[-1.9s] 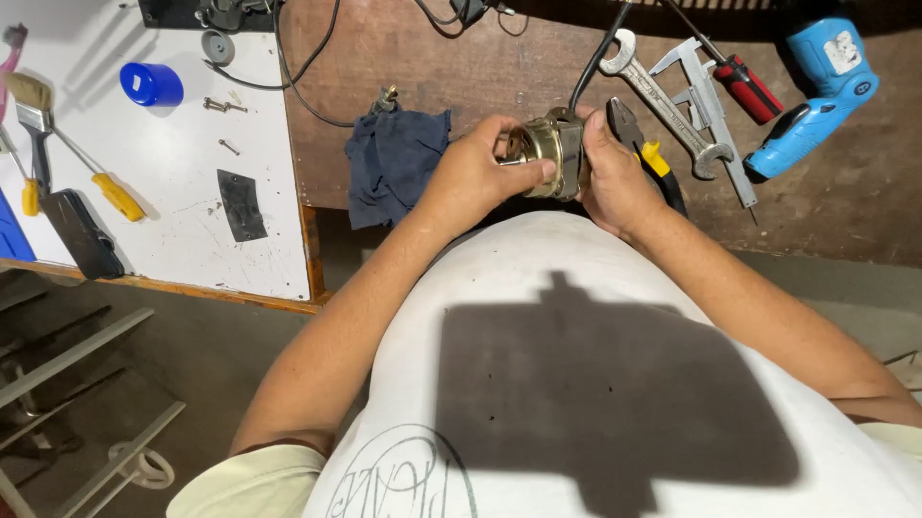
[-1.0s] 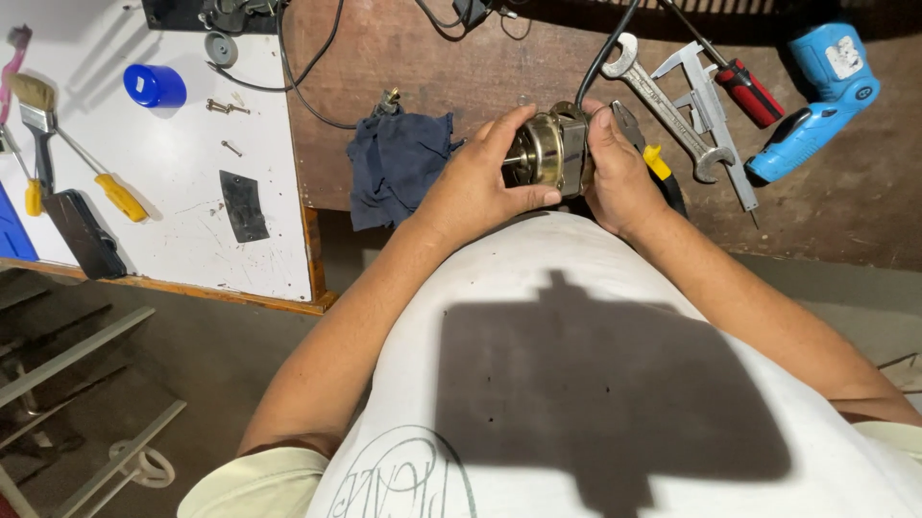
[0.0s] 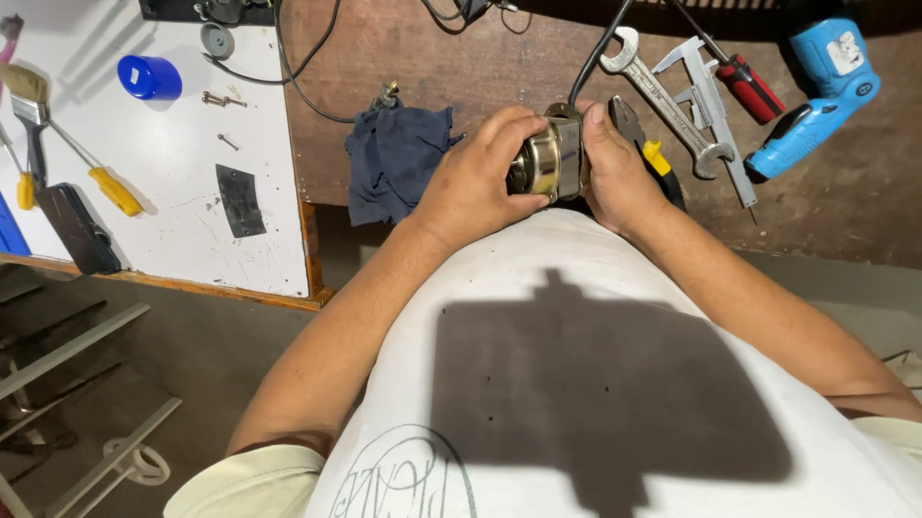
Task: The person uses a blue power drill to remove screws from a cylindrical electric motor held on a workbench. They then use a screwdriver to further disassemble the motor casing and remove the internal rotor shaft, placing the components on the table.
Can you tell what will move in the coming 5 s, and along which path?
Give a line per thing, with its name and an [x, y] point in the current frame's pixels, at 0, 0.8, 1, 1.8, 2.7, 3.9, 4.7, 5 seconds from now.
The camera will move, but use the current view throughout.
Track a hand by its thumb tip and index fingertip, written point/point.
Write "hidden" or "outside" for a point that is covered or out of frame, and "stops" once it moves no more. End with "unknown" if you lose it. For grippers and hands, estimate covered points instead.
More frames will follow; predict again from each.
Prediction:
brass cylindrical electric motor: [552, 157] [522, 128] [514, 114] [517, 112] stops
dark blue cloth: [395, 160] [395, 160] [395, 160] [395, 160] [328, 176] [315, 159] stops
long thin metal bolt: [228, 141] [228, 141] [228, 141] [228, 141] [228, 141] hidden [486, 152] [508, 144]
left hand: [545, 201]/[546, 119] [513, 170]/[511, 92] [504, 155]/[493, 80] [490, 148]/[461, 89] [369, 185]/[361, 173] [259, 134]/[247, 89] [464, 143]/[468, 136] [485, 129]/[487, 123]
right hand: [591, 107]/[564, 99] [539, 147]/[548, 91] [545, 138]/[538, 90] [549, 119]/[553, 89] [608, 167]/[619, 146] [452, 136]/[451, 129] [483, 143]/[481, 178] [508, 159]/[521, 144]

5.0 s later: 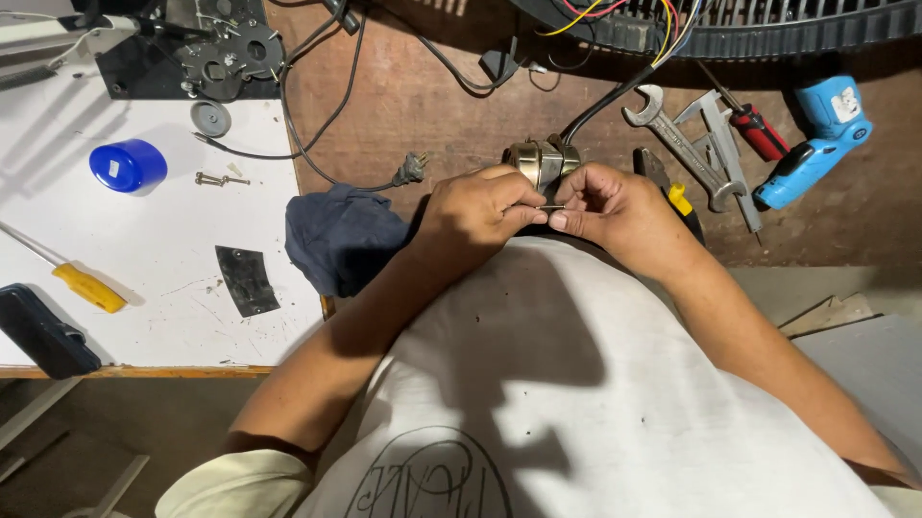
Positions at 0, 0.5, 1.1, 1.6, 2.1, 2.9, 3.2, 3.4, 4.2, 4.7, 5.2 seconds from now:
brass cylindrical electric motor: [542, 164] [542, 164] [549, 180] [548, 180] [548, 180] [546, 177] [541, 175] [541, 174] [535, 180] stops
blue cordless drill: [827, 140] [827, 140] [827, 140] [827, 140] [827, 140] [827, 140] [827, 140] [827, 140] [828, 180] [692, 188] [687, 188]
long thin metal bolt: [549, 209] [558, 200] [571, 159] [564, 155] [567, 157] hidden hidden hidden hidden hidden hidden
left hand: [541, 208]/[541, 201] [553, 204]/[548, 197] [537, 164]/[537, 160] [542, 162]/[543, 154] [542, 163]/[540, 151] [528, 146]/[536, 135] [528, 151]/[538, 142] [524, 153]/[539, 132] [539, 157]/[552, 124] stops
right hand: [553, 224]/[562, 208] [571, 190]/[568, 214] [584, 165]/[591, 155] [568, 165]/[574, 152] [569, 169]/[579, 158] [642, 196]/[649, 179] [740, 214]/[753, 196] [807, 180]/[830, 156] [816, 209]/[849, 181] [692, 222]/[716, 191] [684, 221]/[711, 191]

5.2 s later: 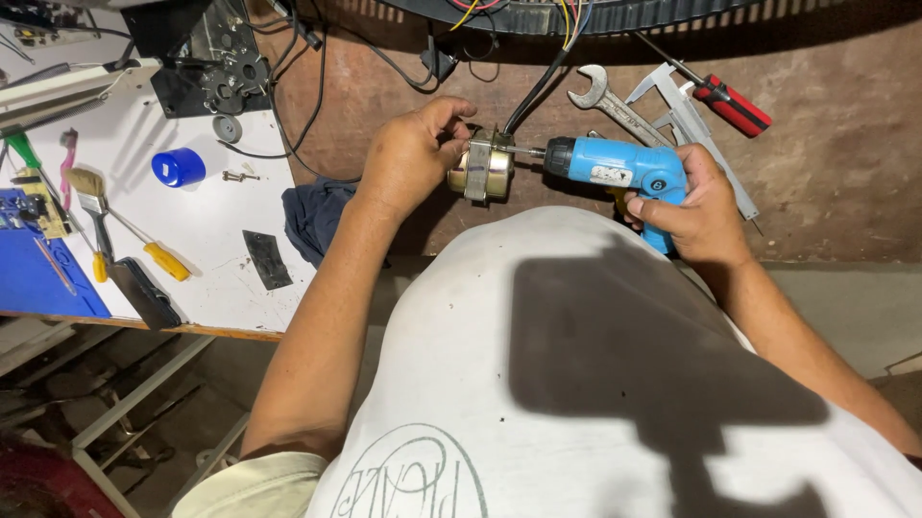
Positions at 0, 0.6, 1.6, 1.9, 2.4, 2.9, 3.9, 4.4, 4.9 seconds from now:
left hand: [459, 145]/[472, 112] [465, 149]/[473, 119] [468, 146]/[484, 122] [467, 145]/[481, 123] [468, 147]/[487, 131] [465, 156]/[489, 142] [463, 147]/[472, 103] [464, 153]/[467, 135] [462, 154]/[464, 141]
right hand: [630, 205]/[658, 172] [626, 209]/[651, 174] [618, 224]/[652, 183] [622, 217]/[655, 180] [613, 222]/[648, 186] [614, 226]/[649, 184] [631, 206]/[660, 172] [628, 204]/[650, 170] [650, 191]/[633, 168]

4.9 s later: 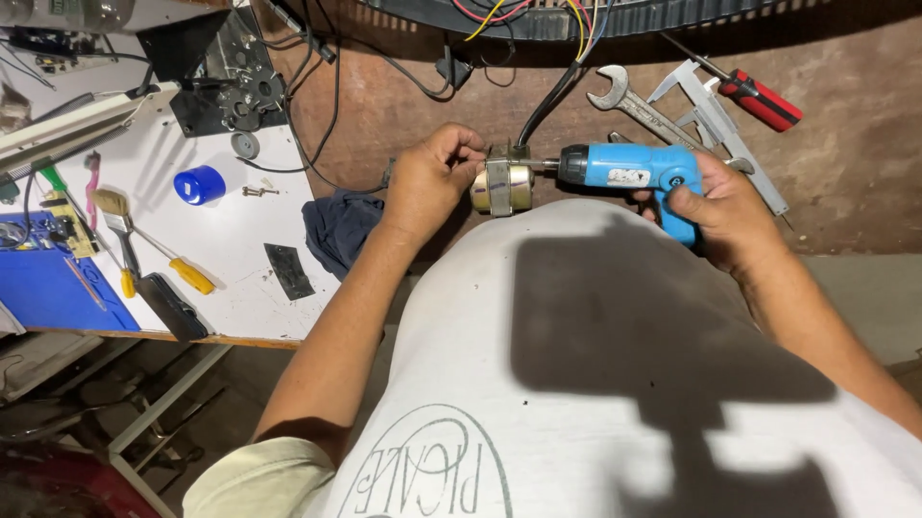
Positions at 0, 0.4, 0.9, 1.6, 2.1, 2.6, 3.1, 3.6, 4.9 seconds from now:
blue cordless drill: [644, 170] [645, 168] [645, 163] [646, 163] [642, 159] [641, 158] [640, 158] [639, 157] [882, 135]
left hand: [479, 162]/[481, 149] [481, 162]/[481, 152] [480, 165]/[475, 161] [480, 163]/[474, 163] [480, 165]/[471, 164] [480, 164]/[468, 167] [477, 164]/[466, 168] [479, 164]/[466, 169] [455, 225]/[443, 202]
right hand: [674, 193]/[654, 167] [684, 181]/[661, 165] [691, 177]/[652, 160] [704, 175]/[659, 157] [703, 158]/[646, 159] [699, 157]/[647, 160] [694, 158]/[644, 159] [692, 157]/[645, 158] outside/[873, 158]

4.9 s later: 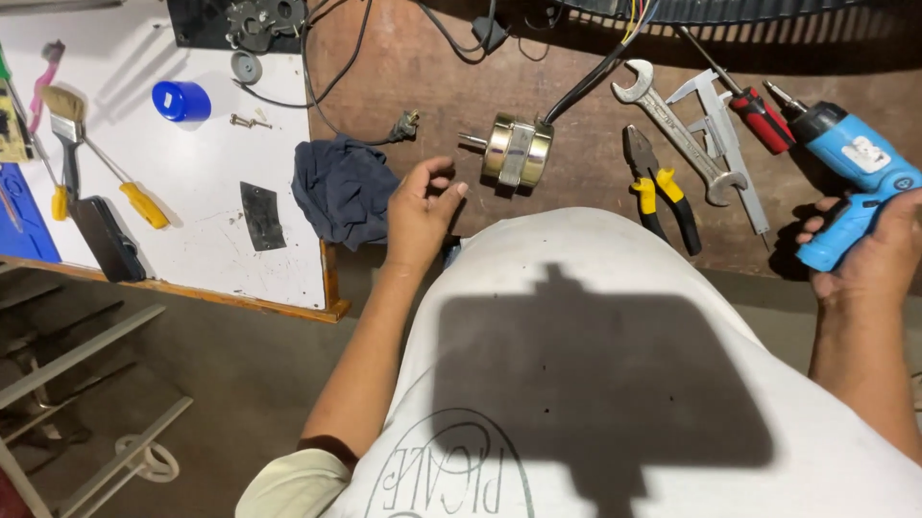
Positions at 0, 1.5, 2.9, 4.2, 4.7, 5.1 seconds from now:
brass cylindrical electric motor: [516, 152] [506, 141] [466, 124] stops
blue cordless drill: [862, 170] [781, 161] stops
long thin metal bolt: [241, 121] [241, 121] [237, 115] [480, 199] [497, 193] [499, 191]
left hand: [460, 188]/[452, 164] [465, 90]/[487, 129] [229, 123]/[230, 112] [472, 205]/[464, 195] [496, 199]/[482, 191] [497, 196]/[484, 190]
right hand: outside/[847, 194] [529, 162]/[546, 140] [548, 166]/[558, 152] [492, 198]/[498, 189] [504, 189]/[516, 180] [499, 191]/[507, 178]

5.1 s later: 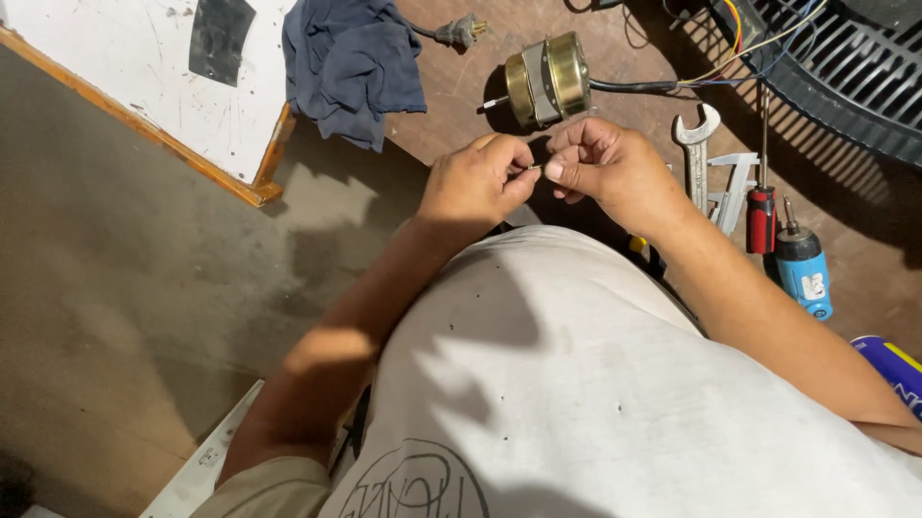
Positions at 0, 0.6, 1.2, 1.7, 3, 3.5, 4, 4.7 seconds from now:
long thin metal bolt: [537, 168] [553, 161] [575, 111] [571, 115] [561, 120] stops
left hand: [535, 173]/[524, 159] [548, 166]/[539, 150] [537, 122]/[540, 127] [537, 123]/[543, 126] [539, 134]/[545, 130] [529, 121]/[528, 130] [533, 125]/[522, 124] [537, 117]/[526, 114]
right hand: [542, 169]/[552, 159] [562, 148]/[565, 162] [585, 105]/[593, 104] [576, 114]/[588, 106] [575, 115]/[580, 119] [571, 123]/[572, 114] stops

